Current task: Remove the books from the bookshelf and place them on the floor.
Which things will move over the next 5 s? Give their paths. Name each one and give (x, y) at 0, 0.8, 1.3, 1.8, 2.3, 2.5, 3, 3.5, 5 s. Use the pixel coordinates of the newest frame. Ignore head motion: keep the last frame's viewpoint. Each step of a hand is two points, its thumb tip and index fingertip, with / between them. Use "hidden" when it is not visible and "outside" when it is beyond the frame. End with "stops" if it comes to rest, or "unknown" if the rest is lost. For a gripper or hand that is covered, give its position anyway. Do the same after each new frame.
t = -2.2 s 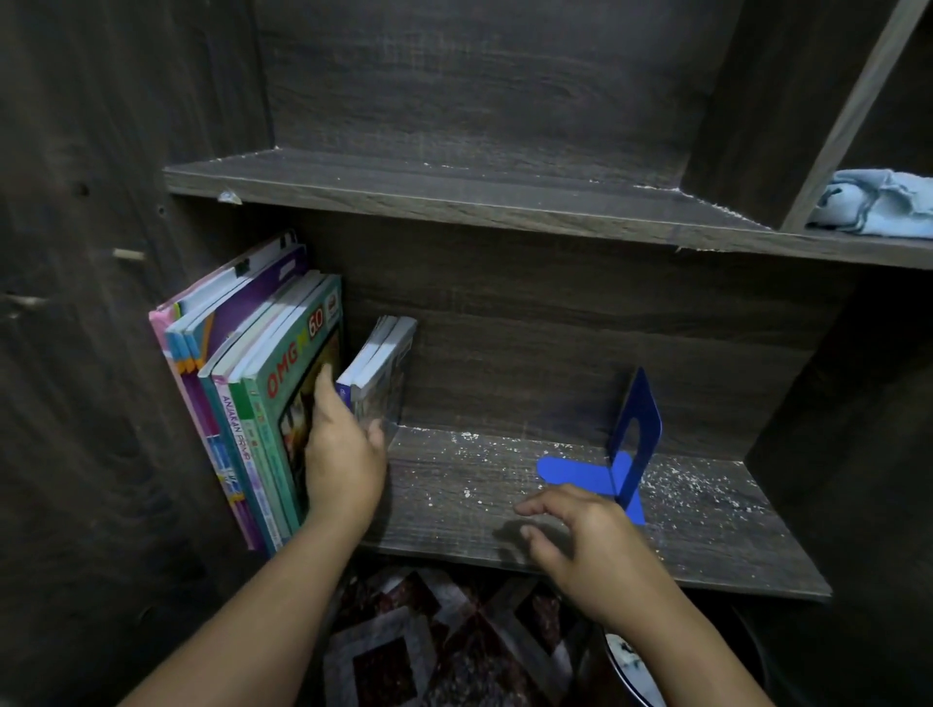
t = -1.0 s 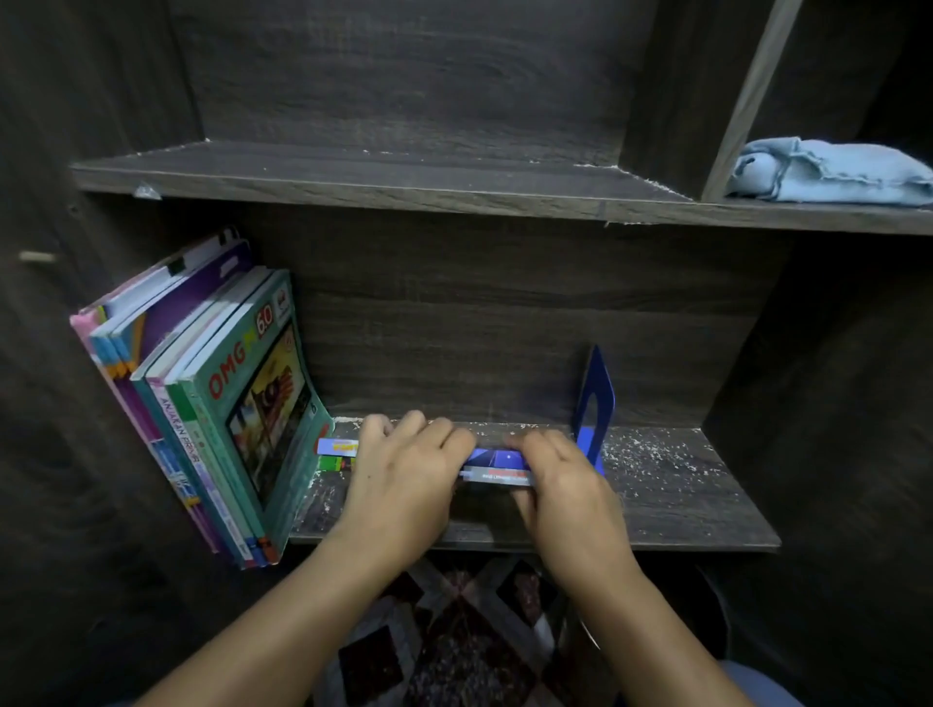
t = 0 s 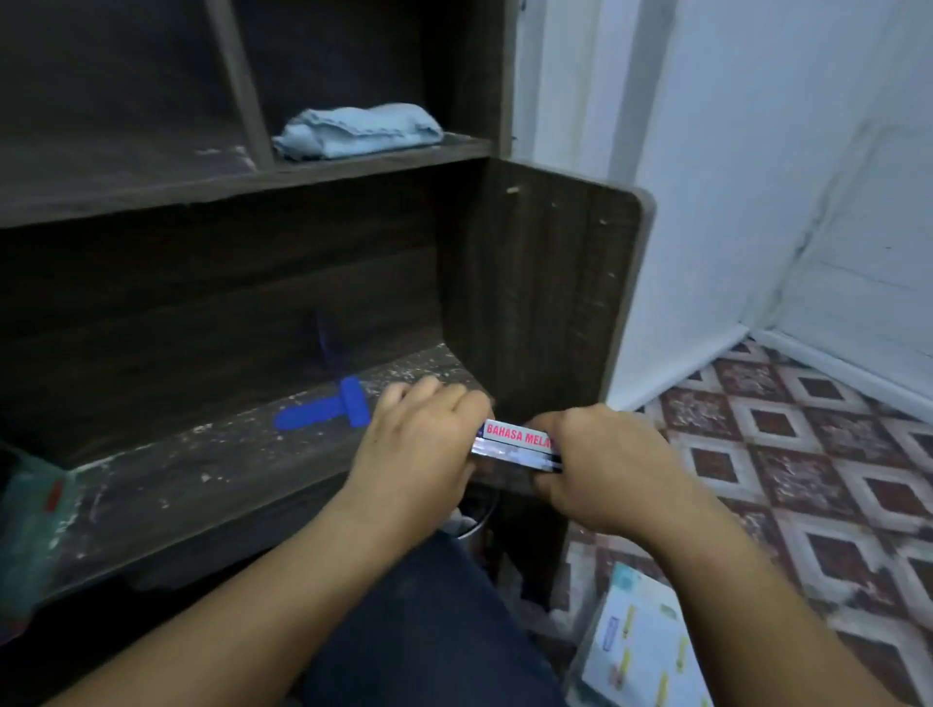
small Bahasa Melayu books: (503, 442) (669, 588) (678, 661) (661, 672) stops
green OMG workbooks: (26, 532) (26, 532) (26, 532) (26, 532) (26, 532) (26, 532) (26, 532) (26, 532) (242, 444)
left hand: (468, 459)/(474, 435) (658, 564)/(677, 548) (650, 584)/(656, 564) (633, 593)/(627, 566) (542, 485)/(532, 463) (438, 445)/(423, 423) (25, 446)/outside outside (111, 456)/(124, 415)
right hand: (523, 461)/(517, 431) (729, 593)/(698, 563) outside/(679, 647) (668, 683)/(679, 658) (597, 479)/(593, 456) (502, 430)/(501, 405) (171, 412)/(164, 386) (186, 458)/(178, 443) (217, 424)/(171, 370)

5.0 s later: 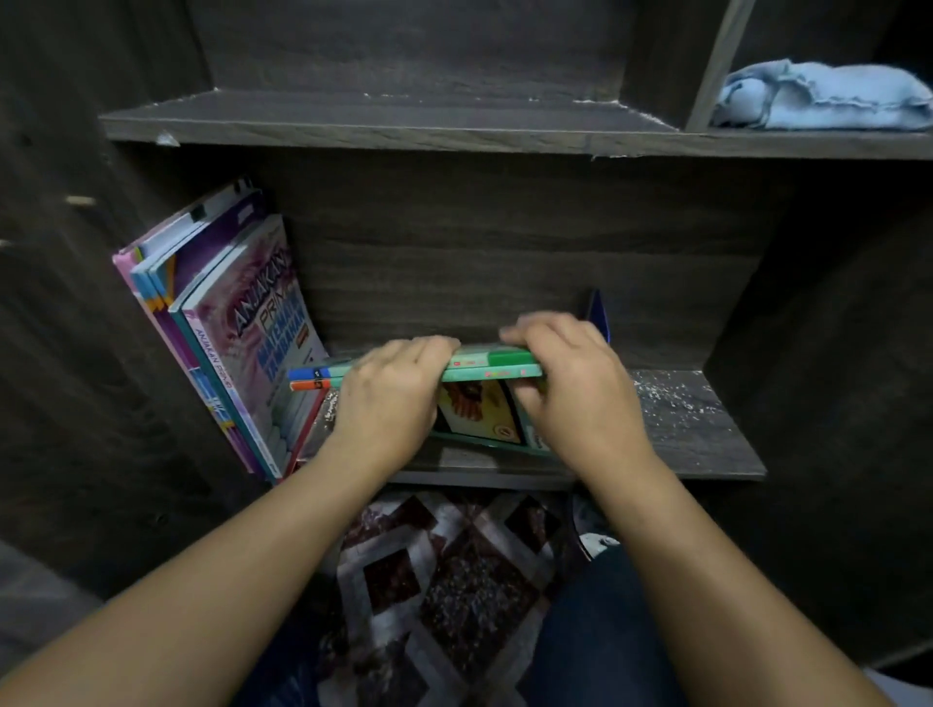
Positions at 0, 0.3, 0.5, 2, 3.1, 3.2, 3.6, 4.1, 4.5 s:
green OMG workbooks: (464, 391) (506, 424) (541, 429) outside outside outside outside stops
left hand: (423, 382)/(445, 349) (431, 403)/(416, 380) (454, 385)/(455, 366) outside outside outside outside (835, 603)/(814, 550) (569, 431)/(549, 391)
right hand: (522, 392)/(507, 325) (601, 385)/(581, 348) (662, 396)/(652, 363) outside outside outside outside outside (662, 437)/(656, 406)

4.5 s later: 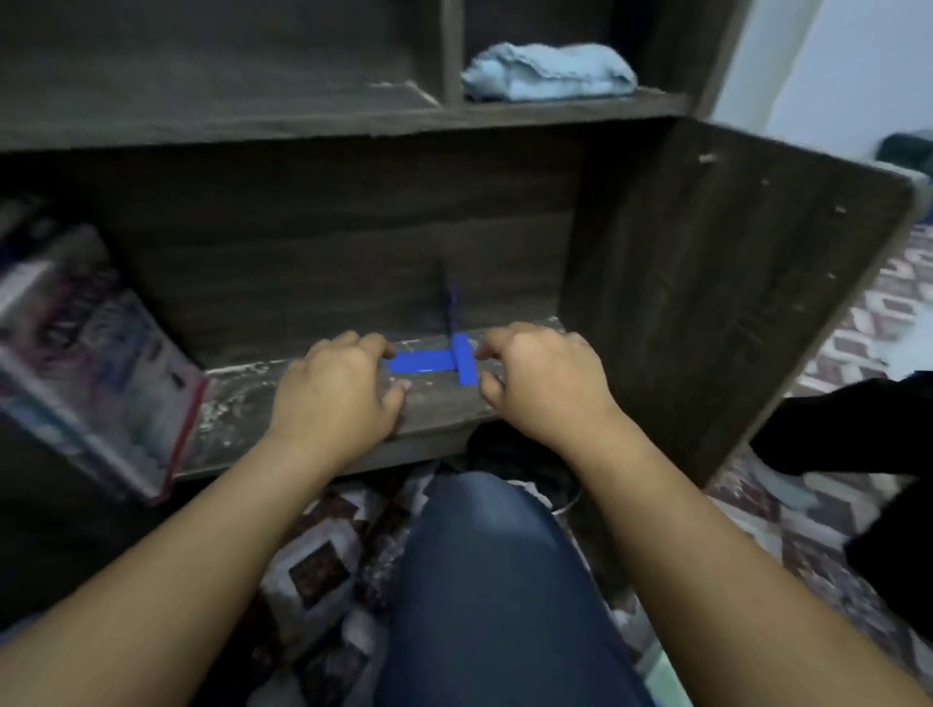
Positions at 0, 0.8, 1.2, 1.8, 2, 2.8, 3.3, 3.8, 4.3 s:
pink and teal mathematics books: (99, 372) (99, 372) (91, 333) (235, 373) (253, 348) (372, 360) (614, 475) (818, 613) (865, 643)
left hand: (408, 381)/(390, 351) (125, 381)/(60, 329) (72, 356)/outside (203, 426)/(192, 401) (198, 402)/(194, 362) (337, 346)/(338, 319) (549, 421)/(557, 406) (772, 546)/(771, 538) (792, 609)/(805, 591)
right hand: (480, 369)/(477, 345) (271, 386)/(263, 369) (291, 404)/(282, 393) (300, 395)/(286, 386) (304, 381)/(287, 354) (426, 341)/(419, 314) (657, 463)/(666, 443) (840, 607)/(819, 594) (881, 661)/(843, 606)

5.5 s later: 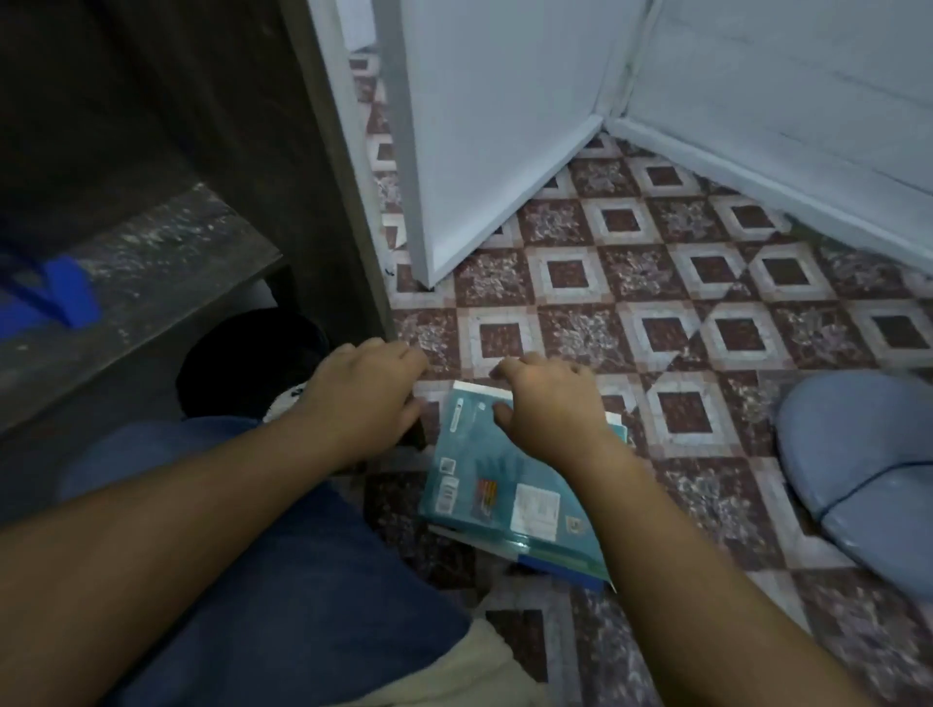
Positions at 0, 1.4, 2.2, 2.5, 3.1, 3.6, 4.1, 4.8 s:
left hand: (431, 392)/(429, 361) outside unknown
right hand: (496, 399)/(496, 369) outside outside outside outside outside outside outside

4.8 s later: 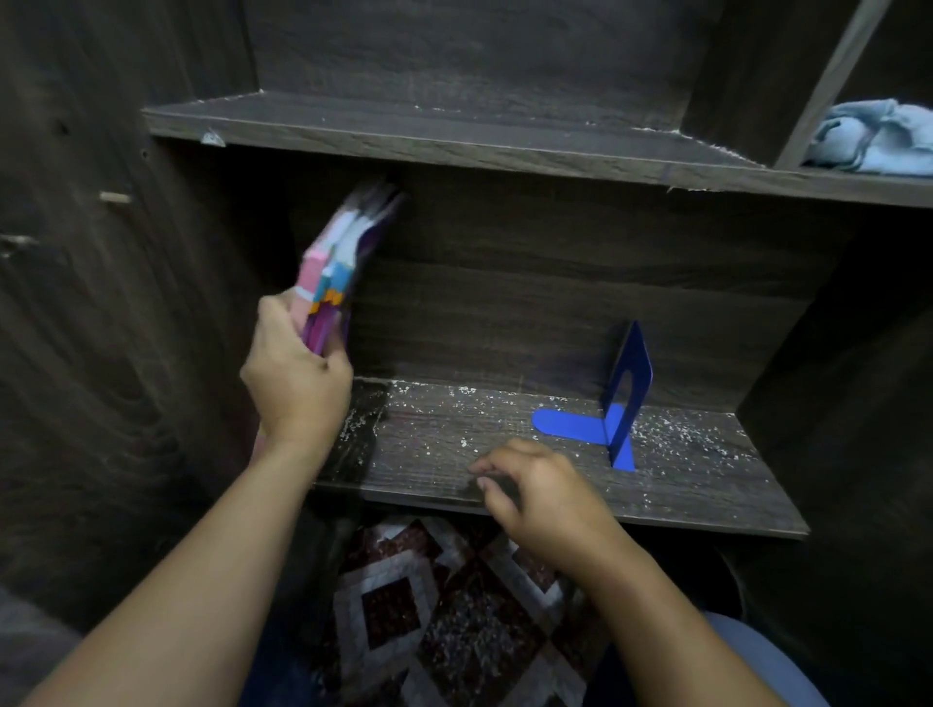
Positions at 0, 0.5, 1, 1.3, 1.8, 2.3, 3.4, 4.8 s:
purple and pink large books: (328, 299) (432, 342) (396, 346) (435, 333) (473, 402) (601, 469) hidden outside
left hand: (330, 317)/(300, 308) (420, 341)/(383, 342) (404, 393)/(364, 373) (404, 383)/(403, 327) (419, 412)/(450, 376) (492, 416)/(514, 375) outside outside
right hand: (481, 479)/(467, 471) (515, 459)/(500, 445) (504, 460)/(490, 448) (523, 439)/(507, 415) (540, 437)/(536, 392) (666, 470)/(681, 436) outside outside

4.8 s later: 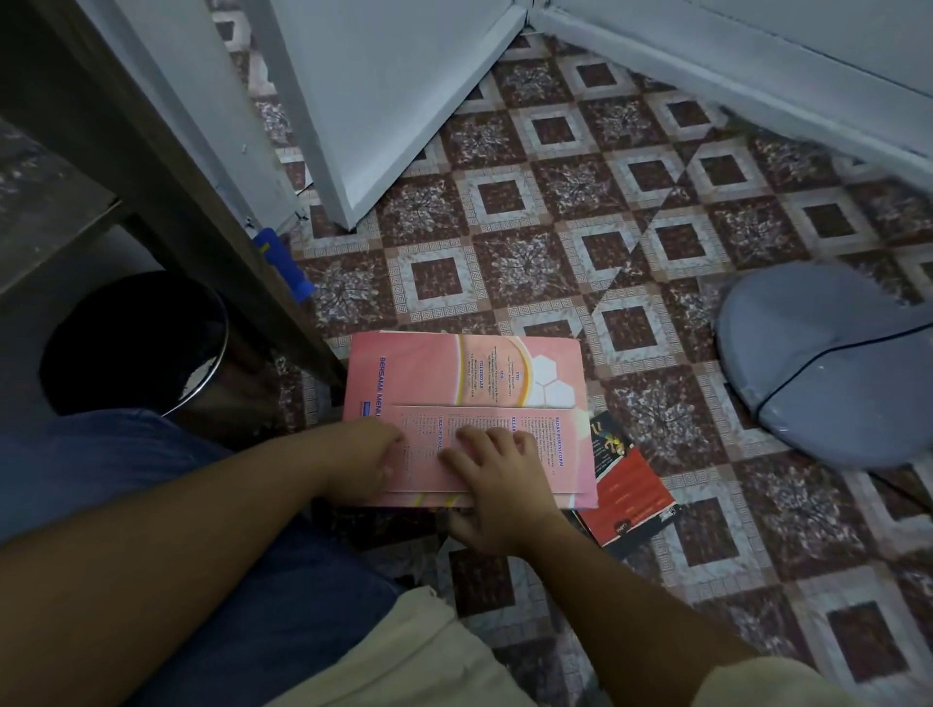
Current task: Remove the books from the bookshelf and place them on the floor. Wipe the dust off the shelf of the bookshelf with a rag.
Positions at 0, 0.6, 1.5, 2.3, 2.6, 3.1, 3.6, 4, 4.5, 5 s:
purple and pink large books: (469, 417) (381, 425) stops
blue metal bookend: outside outside outside outside outside outside (144, 483) (228, 459) (241, 463) (139, 476)
left hand: (393, 465)/(406, 427) (289, 377)/(282, 354) outside outside outside outside outside (33, 443)/outside (32, 444)/outside outside
right hand: (450, 517)/(453, 456) (371, 386)/(382, 378) outside outside outside outside (153, 448)/(167, 433) (262, 449)/(253, 429) (258, 449)/(270, 420) (47, 333)/(54, 310)

